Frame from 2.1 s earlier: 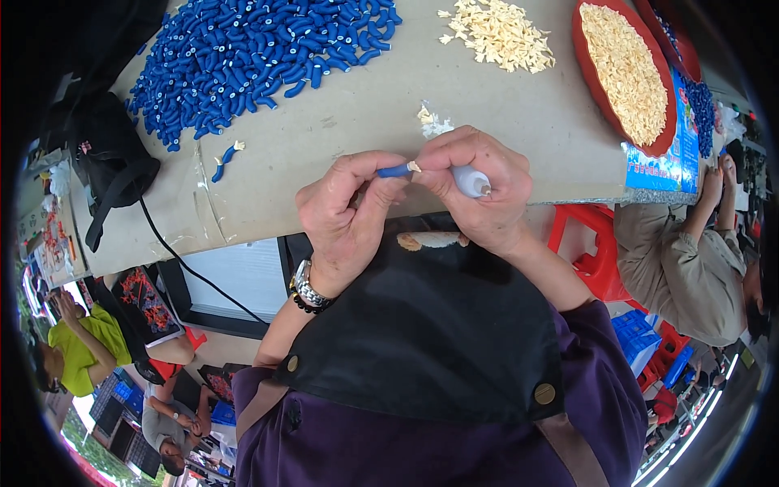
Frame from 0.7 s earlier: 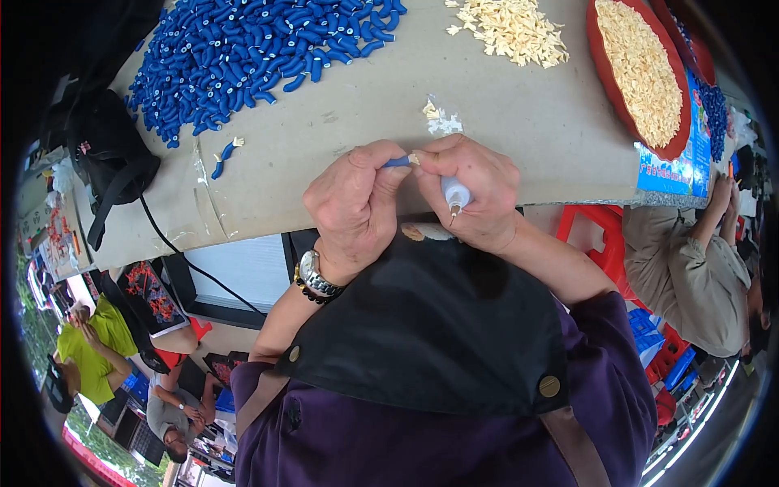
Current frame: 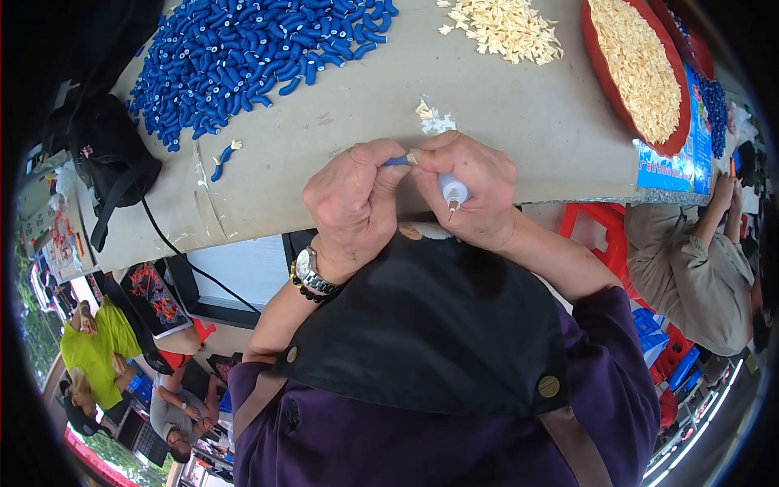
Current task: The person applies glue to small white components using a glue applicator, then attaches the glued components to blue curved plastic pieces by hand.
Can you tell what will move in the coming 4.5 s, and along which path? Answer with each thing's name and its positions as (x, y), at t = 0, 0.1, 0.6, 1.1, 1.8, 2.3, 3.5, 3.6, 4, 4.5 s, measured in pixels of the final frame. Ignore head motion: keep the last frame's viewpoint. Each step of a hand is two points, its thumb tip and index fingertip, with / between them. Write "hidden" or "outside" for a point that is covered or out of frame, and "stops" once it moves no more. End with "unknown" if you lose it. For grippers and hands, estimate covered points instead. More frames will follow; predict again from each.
small glue bottle with needle tip: (453, 190) (453, 190) (454, 189) (458, 182) (478, 168) (473, 143) (461, 134) (460, 132) (461, 133) (456, 87)
blue curved plastic piece: (396, 161) (396, 160) (395, 161) (389, 157) (396, 157) (401, 157) (403, 160) (403, 158) (355, 142) (273, 142)
small cream hand-shaped component: (411, 158) (412, 158) (412, 159) (409, 156) (416, 155) (420, 161) (414, 161) (413, 159) (374, 141) (284, 136)
left hand: (400, 156)/(397, 153) (400, 156)/(397, 153) (400, 160)/(397, 153) (397, 156)/(395, 146) (392, 157)/(395, 155) (400, 160)/(397, 148) (397, 165)/(397, 160) (397, 162)/(397, 158) (353, 147)/(354, 138) (272, 146)/(271, 141)
right hand: (417, 165)/(419, 160) (417, 165)/(419, 160) (417, 166)/(416, 158) (415, 164)/(422, 153) (419, 157)/(424, 138) (421, 159)/(430, 156) (412, 158)/(424, 158) (413, 157)/(425, 156) (428, 138)/(432, 120) (461, 102)/(469, 71)

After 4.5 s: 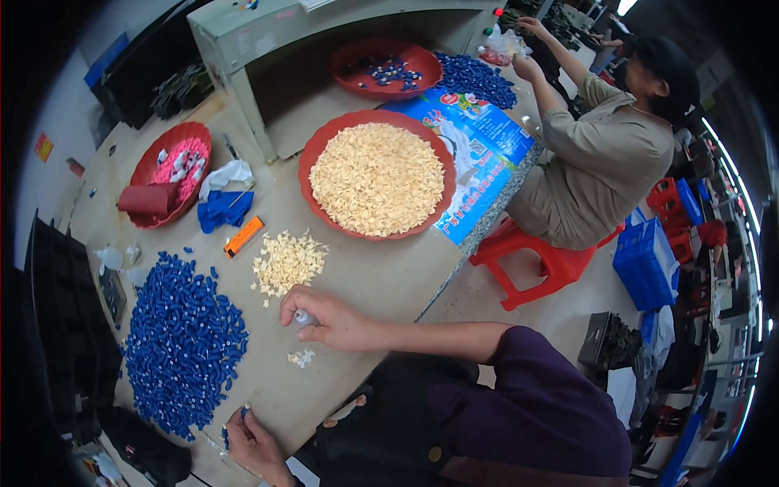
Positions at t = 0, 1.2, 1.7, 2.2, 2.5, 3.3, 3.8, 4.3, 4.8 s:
right hand: (304, 335)/(290, 320) (511, 90)/(521, 75) (505, 105)/(507, 96) (500, 111)/(506, 101) (509, 79)/(515, 66) (489, 94)/(498, 88) (505, 108)/(510, 105) (523, 120)/(525, 119) (528, 128)/(528, 129)

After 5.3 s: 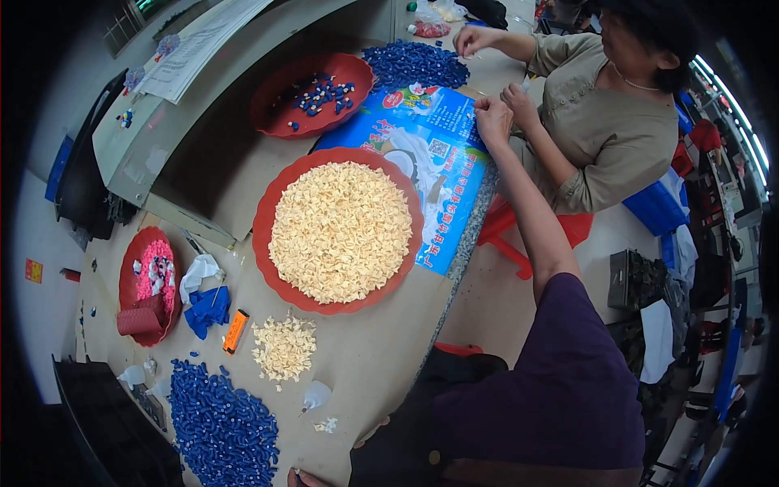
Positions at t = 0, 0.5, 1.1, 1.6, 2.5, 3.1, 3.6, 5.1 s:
small reflective reddish blade: hidden hidden hidden (424, 90) (365, 458) (329, 457) (277, 426) (277, 426)
blue curved plastic piece: hidden hidden hidden hidden (340, 455) (315, 459) (290, 454) (313, 465)
left hand: (301, 473)/(294, 473) (302, 473)/(294, 472) (302, 472)/(295, 473) (303, 471)/(296, 470) (344, 459)/(328, 450) (316, 460)/(311, 453) (288, 460)/(285, 453) (312, 467)/(306, 459)
right hand: (479, 106)/(478, 104) (467, 112)/(474, 109) (433, 79)/(430, 80) (434, 80)/(436, 81) (342, 455)/(342, 452) (321, 453)/(319, 450) (311, 448)/(306, 444) (321, 456)/(320, 453)

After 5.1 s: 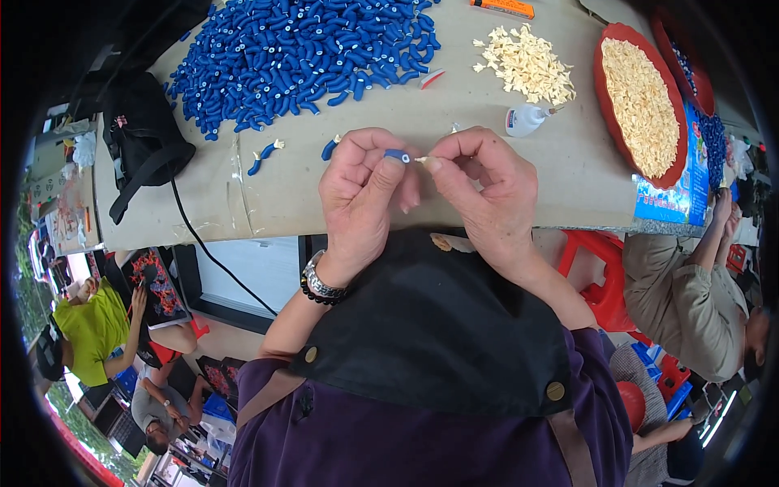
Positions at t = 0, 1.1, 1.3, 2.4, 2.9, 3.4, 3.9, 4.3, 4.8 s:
blue curved plastic piece: (396, 156) (397, 165) (399, 168) (399, 165) (400, 166) (407, 174) stops
small cream hand-shaped component: (421, 159) (417, 167) (417, 169) (416, 172) (416, 173) (420, 181) (416, 191) (416, 191) (423, 178)
left hand: (394, 156)/(396, 142) (394, 166)/(390, 152) (395, 170)/(391, 155) (401, 168)/(399, 156) (402, 171)/(401, 156) (401, 181)/(397, 162) (398, 183)/(397, 164) (403, 182)/(408, 159) (409, 186)/(403, 167)
right hand: (436, 161)/(442, 157) (430, 170)/(434, 168) (431, 172)/(435, 170) (432, 168)/(431, 173) (429, 173)/(431, 178) (433, 190)/(443, 182) (431, 203)/(434, 188) (437, 205)/(435, 192) (438, 178)/(443, 172)

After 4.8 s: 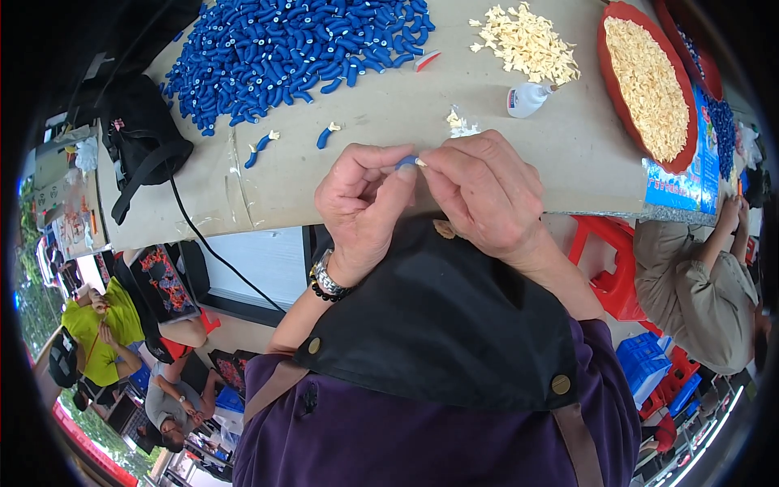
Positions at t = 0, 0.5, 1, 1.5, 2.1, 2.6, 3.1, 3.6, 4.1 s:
blue curved plastic piece: (405, 161) (408, 153) (379, 162) (392, 158) (398, 159) (401, 162) (403, 165) (410, 156) (417, 146)
small cream hand-shaped component: (420, 162) (425, 152) (415, 156) (406, 160) (412, 162) (413, 164) (417, 167) (422, 123) (416, 137)
left hand: (407, 171)/(400, 152) (408, 166)/(402, 147) (381, 166)/(374, 151) (387, 157)/(385, 150) (399, 159)/(391, 150) (399, 161)/(395, 152) (404, 163)/(398, 154) (402, 122)/(410, 116) (410, 147)/(428, 136)
right hand: (436, 162)/(439, 155) (436, 152)/(435, 152) (417, 158)/(422, 156) (632, 136)/(632, 137) (671, 40)/(680, 39) (698, 52)/(699, 52) (672, 32)/(674, 32) unknown

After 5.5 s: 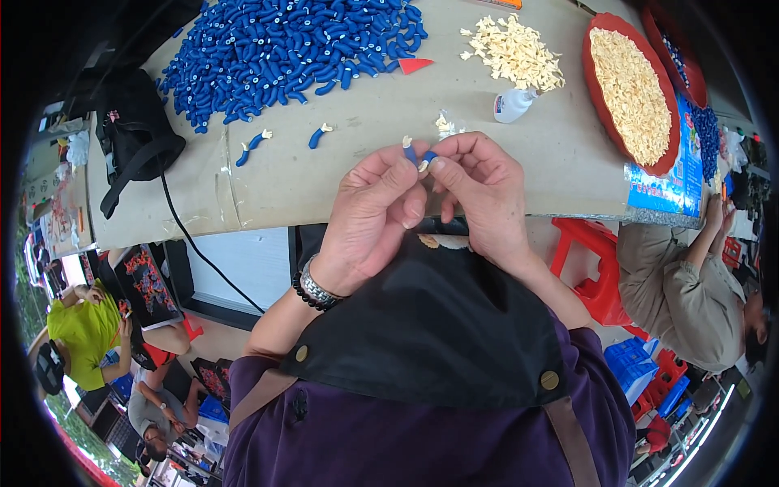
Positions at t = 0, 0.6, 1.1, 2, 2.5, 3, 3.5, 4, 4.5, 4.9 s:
blue curved plastic piece: (410, 155) (416, 156) (417, 157) (415, 159) (408, 164) (408, 165) (410, 163) (408, 163) (406, 167) (422, 186)
small cream hand-shaped component: (408, 142) (414, 144) (415, 144) (416, 146) (413, 152) (412, 153) (415, 149) (413, 150) (413, 158) (430, 184)
left hand: (405, 162)/(422, 147) (411, 158)/(426, 149) (408, 161)/(426, 153) (405, 165)/(419, 153) (417, 174)/(407, 162) (419, 176)/(409, 168) (419, 173)/(412, 168) (418, 173)/(411, 165) (417, 174)/(412, 170) (429, 196)/(428, 194)
right hand: (437, 157)/(435, 153) (444, 148)/(427, 162) (444, 149)/(431, 168) (444, 150)/(433, 170) (440, 155)/(428, 168) (436, 157)/(427, 170) (435, 160)/(425, 168) (437, 153)/(429, 166) (450, 152)/(455, 141) (447, 178)/(438, 167)

